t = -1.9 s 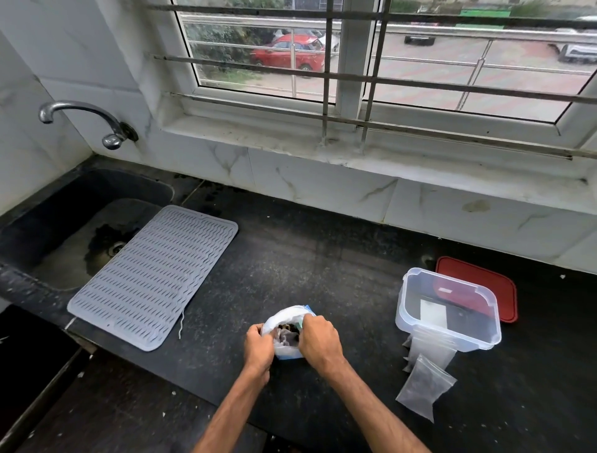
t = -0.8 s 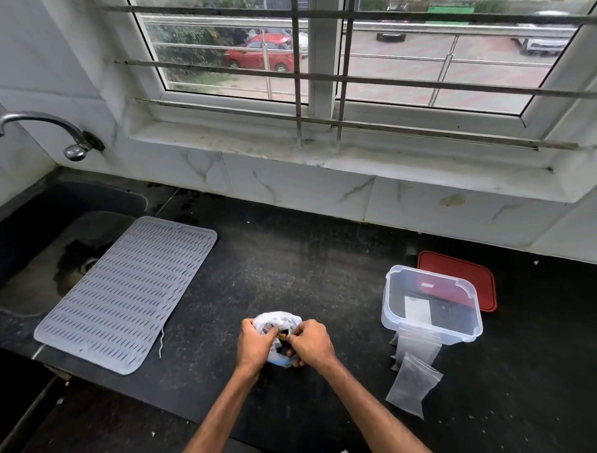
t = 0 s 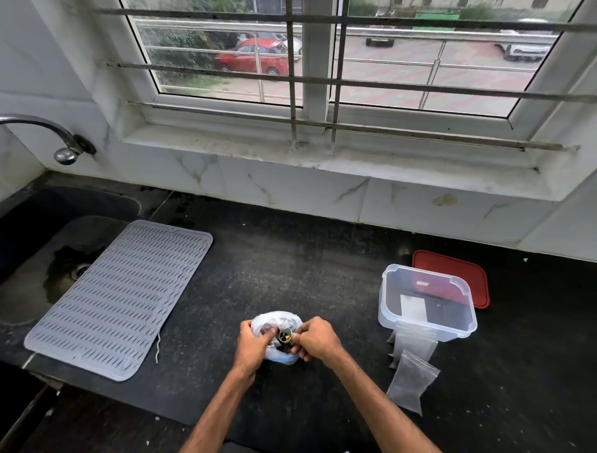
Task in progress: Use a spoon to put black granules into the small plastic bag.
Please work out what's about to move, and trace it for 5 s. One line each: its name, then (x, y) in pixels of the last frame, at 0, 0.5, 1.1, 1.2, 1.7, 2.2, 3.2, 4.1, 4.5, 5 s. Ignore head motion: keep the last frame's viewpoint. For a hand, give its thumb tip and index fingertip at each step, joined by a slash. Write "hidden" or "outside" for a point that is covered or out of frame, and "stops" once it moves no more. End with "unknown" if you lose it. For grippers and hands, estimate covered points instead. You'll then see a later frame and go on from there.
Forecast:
large plastic bag with blue zip: (277, 335) (283, 331) (284, 330) (285, 330) (292, 332) (290, 311) (290, 311) (290, 311) (290, 311) (278, 324)
light blue measuring spoon: (287, 337) (292, 332) (303, 326) (315, 318) (339, 322) (367, 314) (448, 361) (435, 351) (337, 323) (288, 318)
small clear zip bag: (411, 381) (411, 381) (411, 381) (411, 381) (411, 381) (411, 381) (424, 377) (411, 367) stops
left hand: (274, 332)/(261, 326) (281, 330)/(267, 321) (274, 316)/(264, 320) (273, 316)/(262, 322) (283, 329)/(268, 318) (281, 312)/(252, 307) (442, 384)/(420, 361) (436, 381)/(416, 352) (295, 318)/(260, 334) (279, 340)/(271, 332)
right hand: (297, 339)/(292, 345) (302, 338)/(298, 347) (311, 330)/(309, 337) (322, 322)/(319, 328) (347, 324)/(345, 331) (375, 318)/(372, 323) (458, 363)/(458, 373) (443, 354)/(441, 352) (345, 326)/(341, 322) (309, 319)/(303, 318)

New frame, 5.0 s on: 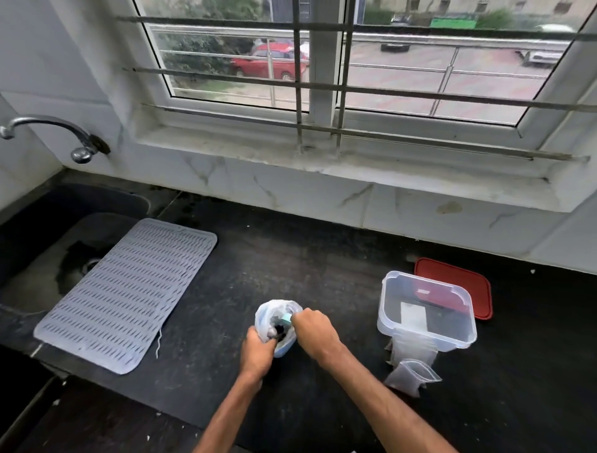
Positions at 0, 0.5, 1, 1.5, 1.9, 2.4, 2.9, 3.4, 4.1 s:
large plastic bag with blue zip: (276, 326) (275, 333) (276, 332) (275, 338) (277, 337) (278, 335) (279, 335) (276, 331) (271, 306)
light blue measuring spoon: (285, 320) (284, 329) (279, 331) (283, 337) (285, 339) (285, 341) (295, 334) (295, 328) (424, 345)
left hand: (276, 341)/(269, 333) (279, 356)/(264, 340) (276, 352)/(272, 348) (262, 351)/(261, 344) (259, 341)/(265, 344) (253, 335)/(254, 337) (256, 328)/(254, 332) (256, 330)/(262, 324) (384, 351)/(376, 333)
right hand: (306, 322)/(301, 320) (303, 331)/(298, 328) (293, 337)/(291, 334) (294, 343)/(294, 350) (293, 346)/(289, 361) (298, 348)/(288, 353) (308, 339)/(302, 343) (304, 334)/(298, 339) (441, 359)/(432, 362)

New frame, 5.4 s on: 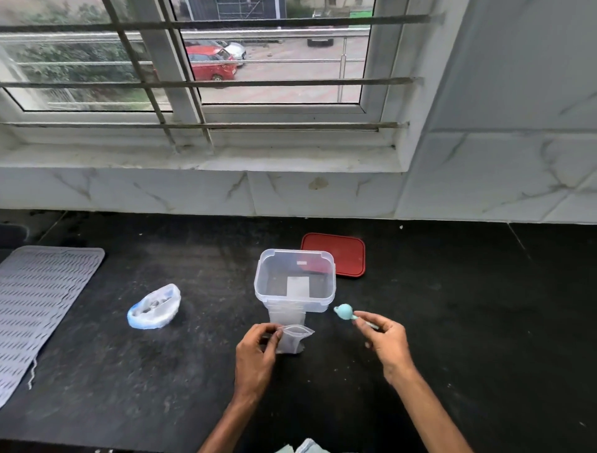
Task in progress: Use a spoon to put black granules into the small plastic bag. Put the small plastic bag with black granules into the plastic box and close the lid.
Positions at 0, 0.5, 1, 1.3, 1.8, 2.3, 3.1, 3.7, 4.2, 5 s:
light blue measuring spoon: (349, 314) (362, 320) stops
small clear zip bag: (293, 339) (304, 335) (288, 342) (276, 344) (257, 344) (246, 342) (263, 331) (269, 287) (272, 283) (272, 283)
left hand: (281, 333)/(283, 330) (290, 328)/(291, 328) (280, 334)/(279, 332) (271, 334)/(271, 331) (253, 335)/(252, 333) (246, 328)/(244, 327) (265, 336)/(269, 325) (234, 318)/(235, 307) (246, 322)/(248, 311) (269, 322)/(267, 317)
right hand: (355, 323)/(354, 316) (362, 323)/(367, 309) (288, 339)/(287, 329) (275, 332)/(278, 329) (266, 334)/(265, 333) (262, 330)/(262, 328) (279, 319)/(278, 311) (277, 279)/(281, 279) (281, 260)/(281, 258) (292, 319)/(307, 311)

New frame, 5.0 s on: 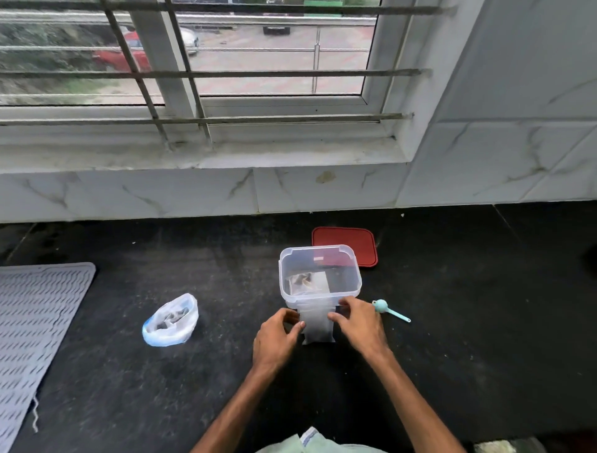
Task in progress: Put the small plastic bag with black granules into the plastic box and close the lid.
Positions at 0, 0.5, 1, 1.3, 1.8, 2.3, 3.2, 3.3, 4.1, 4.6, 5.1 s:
small clear zip bag: (317, 323) (326, 324) (325, 280) (323, 284) (326, 281) (326, 281) hidden hidden hidden hidden hidden
small clear zip bag: hidden hidden (322, 319) (322, 319) (322, 319) (322, 324) (328, 280) (328, 280) (336, 278) stops
small clear zip bag: hidden hidden hidden hidden hidden hidden (315, 309) (315, 309) (325, 312) (300, 279) (308, 276)
left hand: (305, 321)/(300, 316) (303, 328)/(302, 318) (312, 324)/(306, 313) (317, 323)/(307, 309) (313, 321)/(302, 309) (318, 321)/(314, 322) (310, 317)/(299, 303) (313, 316)/(301, 302) (320, 311)/(316, 306) (283, 278)/(281, 264) (303, 284)/(302, 284)
right hand: (327, 315)/(337, 306) (341, 318)/(335, 311) (338, 274)/(332, 279) (342, 284)/(332, 288) (323, 306)/(331, 299) (324, 318)/(328, 317) (351, 284)/(348, 292) (350, 283)/(340, 286) (329, 304)/(327, 302) (318, 282)/(307, 280) (356, 266)/(355, 244)

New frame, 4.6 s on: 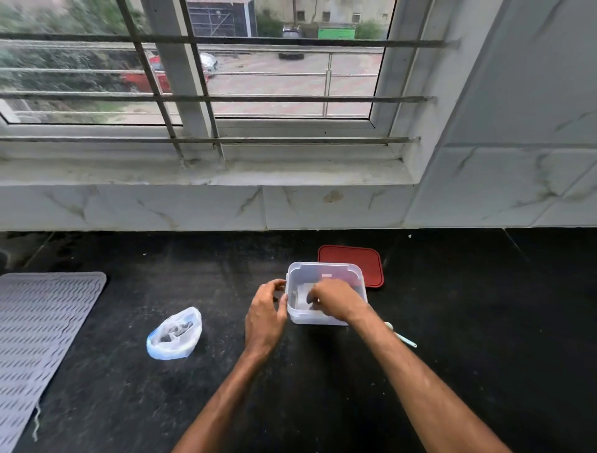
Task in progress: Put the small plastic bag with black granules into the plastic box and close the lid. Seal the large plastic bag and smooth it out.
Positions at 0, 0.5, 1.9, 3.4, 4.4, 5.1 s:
light blue measuring spoon: (398, 335) (398, 335) (398, 335) (398, 335) (391, 292) (342, 279)
red plastic lid: (351, 265) (350, 263) (327, 300) (331, 308) (329, 293) (329, 293)
left hand: (286, 295)/(285, 281) (306, 302)/(306, 301) (291, 304)/(280, 285) (326, 306)/(303, 275) (329, 299)/(305, 269) (323, 297)/(301, 268)
right hand: (321, 300)/(310, 297) (360, 285)/(360, 263) (329, 275)/(324, 269) (329, 293)/(336, 265) (393, 302)/(397, 292) (340, 286)/(354, 278)

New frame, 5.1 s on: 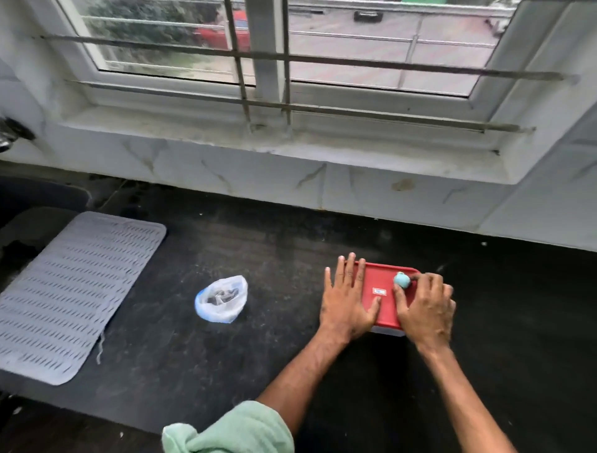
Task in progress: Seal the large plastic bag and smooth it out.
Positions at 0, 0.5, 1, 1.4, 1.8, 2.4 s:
large plastic bag with blue zip: (222, 300) (222, 300) (230, 306) (225, 290) (248, 288) (252, 288)
left hand: (379, 297)/(359, 260) (352, 284)/(337, 246) (210, 301)/(206, 313) (201, 292)/(202, 289) (219, 294)/(219, 292) (238, 281)/(235, 272)
right hand: (400, 288)/(417, 283) (394, 271)/(420, 263) (237, 288)/(255, 285) (223, 293)/(239, 279) (279, 265)/(276, 260) (266, 271)/(264, 267)

